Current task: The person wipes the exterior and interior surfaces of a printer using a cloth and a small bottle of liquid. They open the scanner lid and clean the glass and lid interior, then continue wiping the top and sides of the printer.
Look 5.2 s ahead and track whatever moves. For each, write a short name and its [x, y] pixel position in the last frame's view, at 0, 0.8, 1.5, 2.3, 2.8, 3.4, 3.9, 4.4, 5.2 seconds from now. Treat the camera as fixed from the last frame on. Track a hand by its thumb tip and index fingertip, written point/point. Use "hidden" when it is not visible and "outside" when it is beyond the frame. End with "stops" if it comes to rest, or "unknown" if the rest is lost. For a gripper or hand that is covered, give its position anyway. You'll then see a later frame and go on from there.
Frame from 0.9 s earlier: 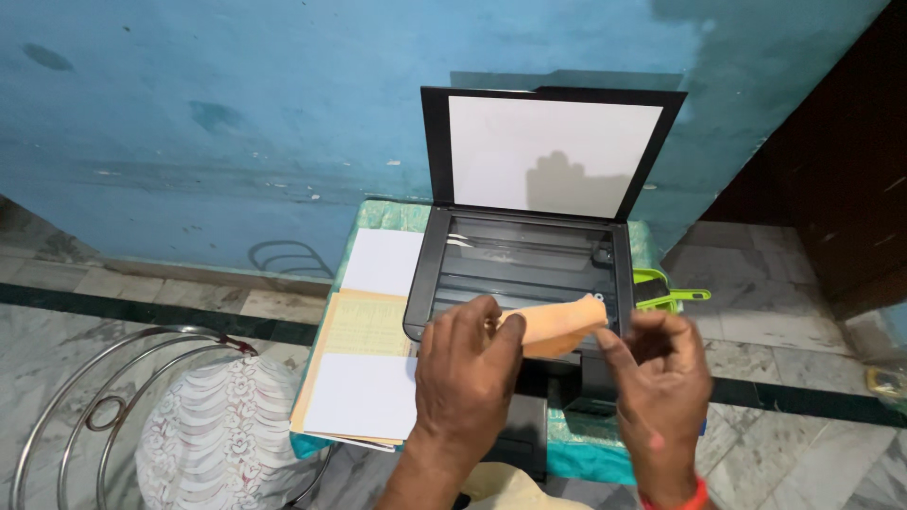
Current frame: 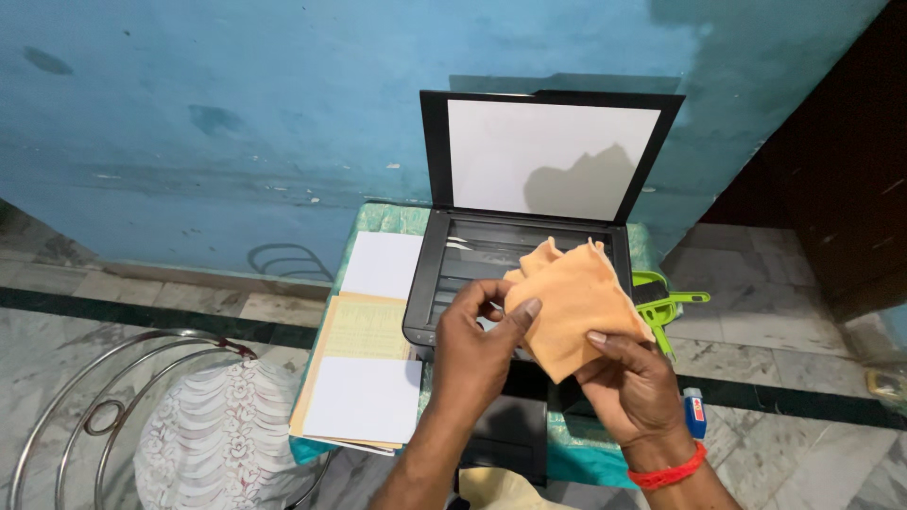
orange cleaning cloth: [574, 306] [510, 311] [526, 328] [534, 340] [537, 319] [529, 337] [551, 320] [550, 348] [531, 313]
left hand: [535, 305]/[519, 295] [494, 318]/[502, 297] [481, 315]/[466, 286] [489, 319]/[485, 307] [560, 398]/[566, 364] [461, 308]/[464, 281] [530, 356]/[513, 318] [507, 350]/[517, 338] [513, 275]/[512, 263]
right hand: [598, 335]/[590, 304] [553, 379]/[527, 336] [536, 350]/[530, 326] [545, 355]/[536, 327] [561, 332]/[548, 319] [570, 317]/[538, 323] [587, 305]/[548, 307] [554, 328]/[515, 301] [520, 305]/[521, 278]

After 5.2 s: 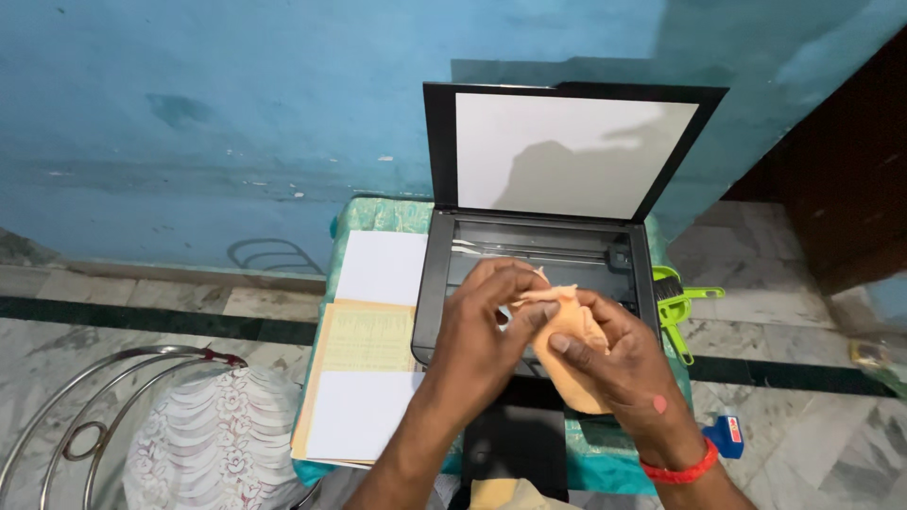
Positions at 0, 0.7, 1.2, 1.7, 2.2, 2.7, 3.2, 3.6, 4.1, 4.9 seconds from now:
orange cleaning cloth: [570, 347] [563, 342] [607, 246] [643, 152] [509, 109] [639, 148] [503, 127] [641, 137] [507, 110] [554, 106]
left hand: [551, 308]/[545, 290] [545, 271]/[543, 282] [484, 178]/[479, 165] [425, 75]/[426, 62] [444, 88]/[451, 90] stops
right hand: [557, 338]/[552, 302] [570, 306]/[541, 300] [635, 236]/[624, 225] [636, 154]/[656, 151] [500, 128]/[519, 108] [626, 156]/[647, 142] [505, 158]/[513, 132] [627, 145]/[648, 133] [505, 140]/[518, 110] [533, 130]/[552, 106]

